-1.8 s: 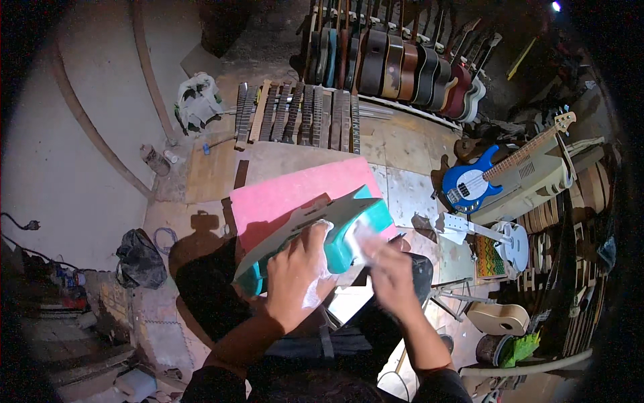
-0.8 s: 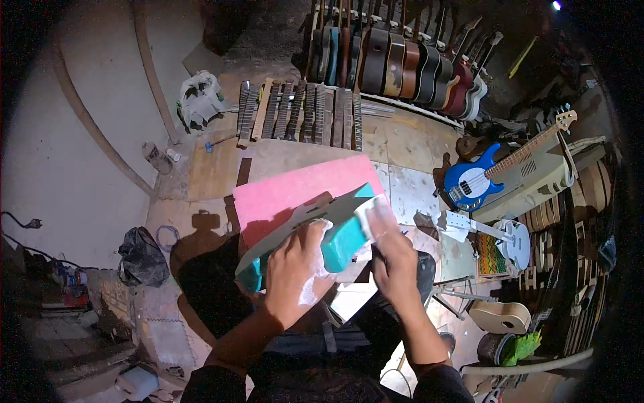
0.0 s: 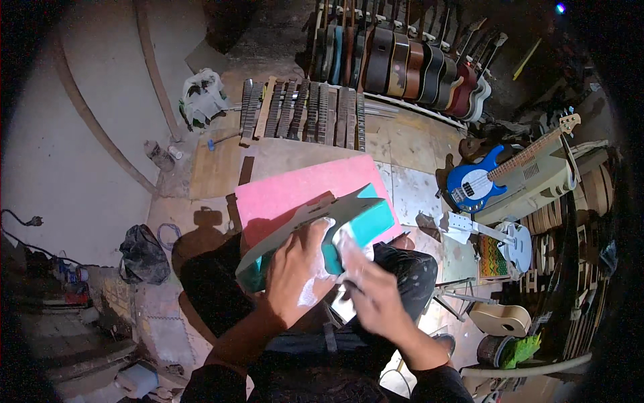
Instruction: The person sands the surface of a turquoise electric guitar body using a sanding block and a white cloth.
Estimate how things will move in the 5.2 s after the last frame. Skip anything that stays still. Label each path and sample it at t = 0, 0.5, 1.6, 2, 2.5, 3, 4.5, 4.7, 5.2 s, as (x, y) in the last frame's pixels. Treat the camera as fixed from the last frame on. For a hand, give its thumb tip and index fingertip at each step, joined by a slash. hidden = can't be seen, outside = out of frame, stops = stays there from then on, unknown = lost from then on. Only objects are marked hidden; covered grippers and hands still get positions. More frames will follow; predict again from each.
white sanding cloth pad: (345, 242) (365, 222) (355, 222) (366, 222) (355, 234) (332, 248) (358, 219) (369, 212) (338, 242)
right hand: (364, 279)/(345, 247) (375, 267)/(350, 236) (374, 261)/(358, 224) (380, 263)/(367, 222) (374, 269)/(351, 239) (354, 282)/(331, 250) (368, 263)/(352, 226) (376, 257)/(361, 221) (360, 277)/(339, 242)

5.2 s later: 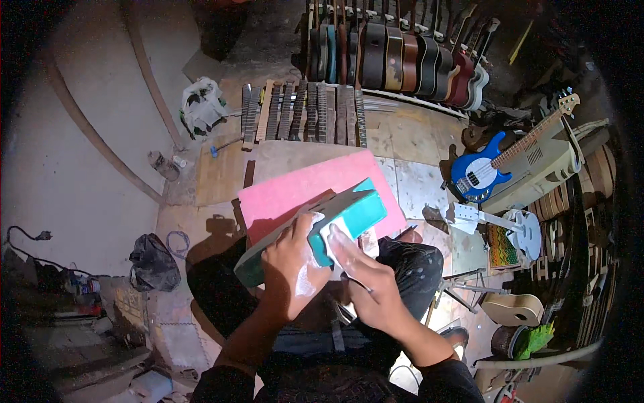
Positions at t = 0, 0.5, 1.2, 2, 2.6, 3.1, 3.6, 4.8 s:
turquoise electric guitar body: (314, 228) (315, 246) (317, 250) (325, 251) (328, 249) (322, 242) (325, 238) (297, 189)
white sanding cloth pad: (335, 237) (377, 233) (386, 242) (374, 265) (379, 253) (379, 237) (351, 258) (341, 166)
left hand: (325, 250)/(314, 218) (341, 291)/(336, 247) (347, 300)/(346, 254) (346, 302)/(349, 253) (344, 290)/(346, 247) (341, 280)/(333, 238) (338, 278)/(329, 235) (310, 200)/(295, 178)
right hand: (360, 271)/(335, 237) (401, 268)/(370, 243) (407, 284)/(375, 258) (408, 296)/(378, 263) (393, 287)/(378, 254) (385, 277)/(367, 248) (371, 285)/(352, 255) (338, 216)/(329, 171)

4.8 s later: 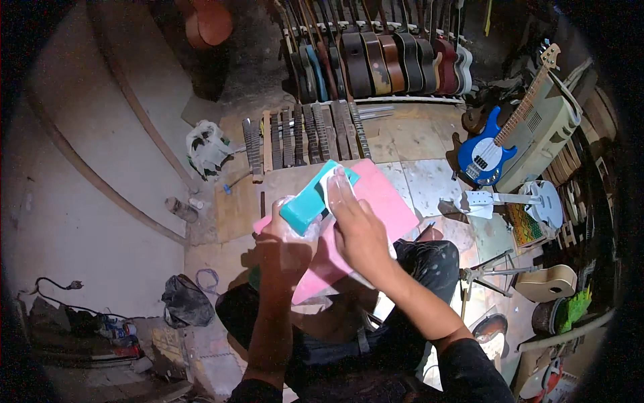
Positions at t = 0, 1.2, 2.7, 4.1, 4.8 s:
turquoise electric guitar body: (299, 214) (291, 194) (322, 233) (325, 239) (324, 240)
white sanding cloth pad: (333, 184) (302, 207) (356, 203) (349, 247) (372, 221)
left hand: (313, 221)/(296, 204) (294, 206)/(278, 193) (329, 242)/(317, 222) (334, 262)/(319, 233) (340, 265)/(326, 233)
right hand: (341, 231)/(322, 192) (327, 225)/(306, 194) (373, 238)/(349, 212) (378, 264)/(347, 234) (391, 256)/(367, 227)

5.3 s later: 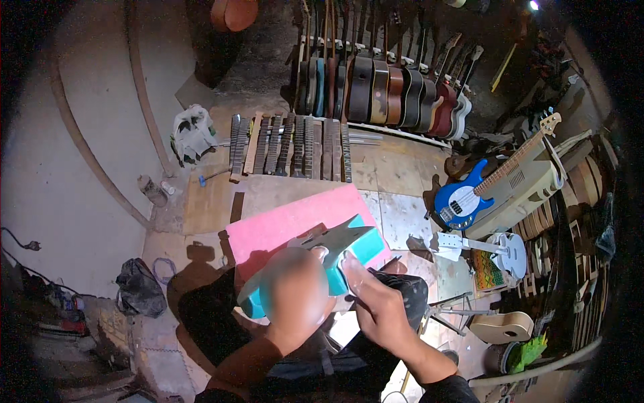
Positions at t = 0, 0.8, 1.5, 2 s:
turquoise electric guitar body: (314, 260) (310, 265) (309, 269) (310, 274)
white sanding cloth pad: (348, 268) (374, 246) (357, 268) (371, 266)
left hand: (326, 286)/(321, 251) (324, 294)/(319, 258) (331, 302)/(324, 262) (333, 311)/(331, 276)
right hand: (368, 297)/(348, 263) (380, 278)/(365, 248) (376, 299)/(356, 269) (386, 298)/(362, 271)

